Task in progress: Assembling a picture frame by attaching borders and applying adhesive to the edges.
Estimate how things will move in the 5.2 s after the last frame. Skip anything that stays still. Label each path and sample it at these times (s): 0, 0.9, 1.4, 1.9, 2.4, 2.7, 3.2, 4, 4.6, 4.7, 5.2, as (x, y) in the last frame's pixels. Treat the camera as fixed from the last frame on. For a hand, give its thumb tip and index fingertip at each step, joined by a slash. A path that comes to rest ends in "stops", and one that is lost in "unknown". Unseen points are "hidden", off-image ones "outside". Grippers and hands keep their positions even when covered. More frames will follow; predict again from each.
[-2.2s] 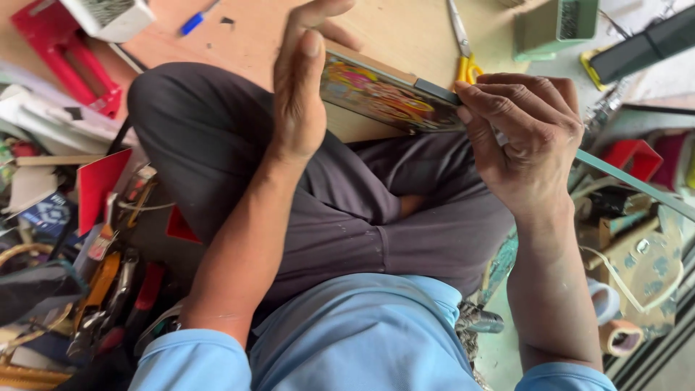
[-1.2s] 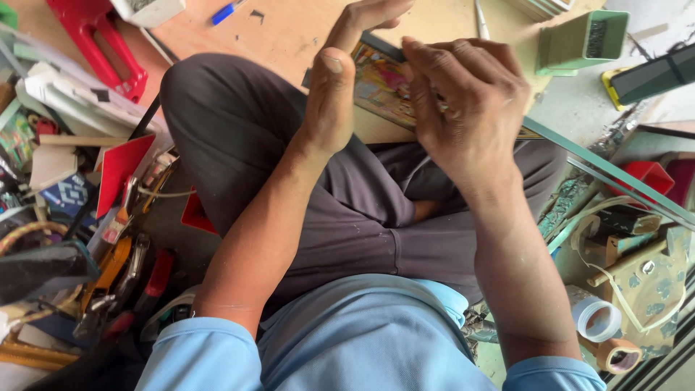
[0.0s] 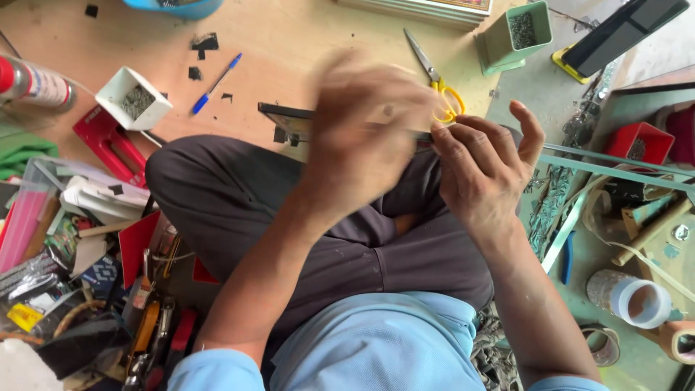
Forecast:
framed deity picture: (299, 123) (313, 127) (314, 126) (316, 128) (299, 128) (304, 135) (300, 134) (301, 130) (299, 128) (299, 128) (312, 130)
long black border strip: (597, 155) (557, 152) (557, 151) (567, 151) (557, 150) (587, 178) (579, 152) (574, 91) stops
yellow-handled scissors: (437, 83) (436, 81) (438, 78) (431, 84) (460, 185) (448, 209) (425, 215) (438, 177) (414, 53) (410, 50) (410, 78)
left hand: (400, 118)/(422, 100) (443, 135)/(448, 122) (443, 134)/(439, 124) (443, 136)/(443, 124) (440, 124)/(431, 114) (443, 128)/(434, 121) (441, 124)/(432, 120) (440, 132)/(433, 126) (424, 109)/(443, 71) (420, 106)/(440, 67) (429, 114)/(443, 68)
right hand: (442, 138)/(437, 128) (443, 112)/(450, 100) (446, 94)/(453, 90) (438, 108)/(439, 103) (465, 217)/(443, 195) (435, 257)/(420, 210) (410, 265)/(409, 214) (421, 213)/(421, 191) (455, 97)/(454, 80) (461, 77)/(458, 69) (416, 126)/(418, 119)

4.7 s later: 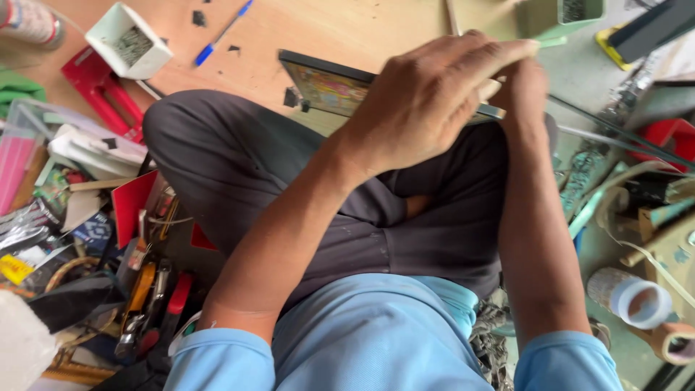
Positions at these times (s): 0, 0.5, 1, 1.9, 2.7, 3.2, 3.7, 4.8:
framed deity picture: (345, 91) (354, 96) (409, 109) (424, 103) (433, 108) (428, 110) (426, 107) (433, 215)
yellow-handled scissors: (453, 24) (456, 54) stops
left hand: (485, 83)/(529, 39) (488, 95)/(526, 43) (398, 76)/(396, 61) (408, 91)/(392, 59) (416, 107)/(399, 74) (413, 104)/(408, 72) (409, 87)/(397, 69) (429, 197)/(420, 185)
right hand: (502, 62)/(500, 53) (473, 105)/(470, 99) (487, 96)/(478, 102) outside/(619, 3) (577, 15)/(588, 9) (598, 8)/(598, 4) (603, 14)/(604, 2) (455, 197)/(456, 192)

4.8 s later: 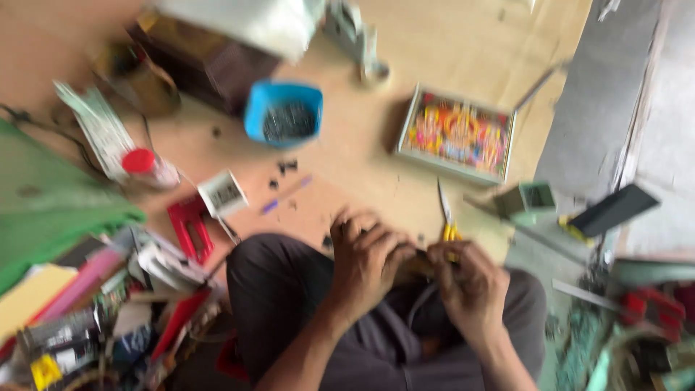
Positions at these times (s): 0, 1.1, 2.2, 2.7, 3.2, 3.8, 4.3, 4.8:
framed deity picture: (418, 264) (401, 193) (403, 188) (404, 189) (408, 188) (392, 182) (387, 190) (391, 192)
left hand: (415, 248)/(407, 238) (415, 192)/(417, 189) (408, 180)/(411, 169) (403, 180)/(408, 171) (407, 183)/(407, 171) (409, 183)/(410, 177) (412, 187)/(413, 180) (413, 190)/(412, 183)
right hand: (436, 249)/(436, 245) (423, 199)/(431, 186) (419, 185)/(431, 170) (417, 177)/(423, 172) (420, 175)/(425, 173) (413, 182)/(418, 173) (415, 199)/(417, 177) (401, 211)/(415, 183)

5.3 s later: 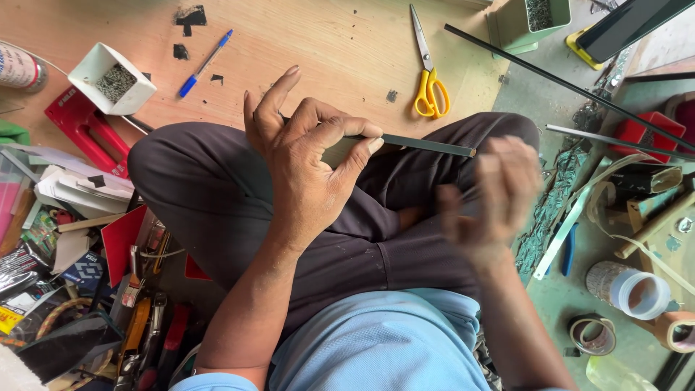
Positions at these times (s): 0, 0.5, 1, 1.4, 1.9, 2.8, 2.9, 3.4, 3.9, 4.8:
framed deity picture: (375, 144) (380, 152) (380, 150) (375, 149) (381, 147) (374, 150) (368, 154) (391, 145) (381, 133) (335, 96)
wooden-handled hammer: hidden hidden (604, 209) (489, 183) (523, 172) (519, 185) (437, 170) (601, 163) (540, 192) (540, 192)
left hand: (382, 142)/(378, 139) (379, 147)/(379, 143) (374, 142)/(373, 137) (375, 143)/(371, 139) (372, 140)/(366, 136) (364, 143)/(361, 134) (361, 143)/(361, 135) (381, 138)/(379, 126) (382, 132)/(368, 111) (285, 87)/(262, 22)
right hand: (443, 185)/(482, 154) (510, 246)/(526, 221) (567, 226)/(583, 209) (503, 210)/(517, 180) (513, 210)/(530, 183) (481, 208)/(473, 178) (481, 212)/(473, 180) (562, 207)/(592, 182) (689, 209)/(647, 155) (597, 98)/(561, 49)

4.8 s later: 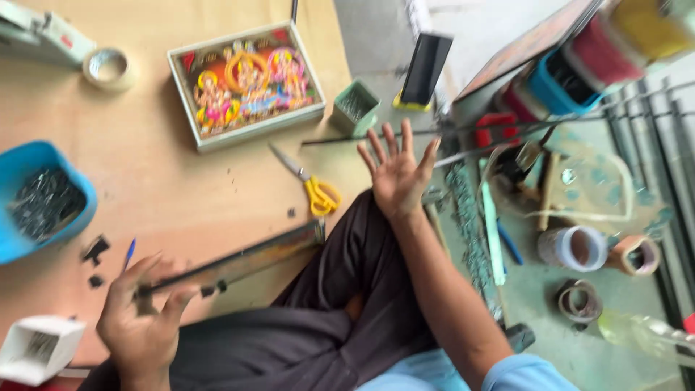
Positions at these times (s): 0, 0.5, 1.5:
left hand: (195, 285)/(156, 254) (153, 282)/(169, 256) (152, 274)/(179, 258)
right hand: (437, 144)/(399, 120) (311, 211)/(332, 217) (311, 214)/(330, 216)

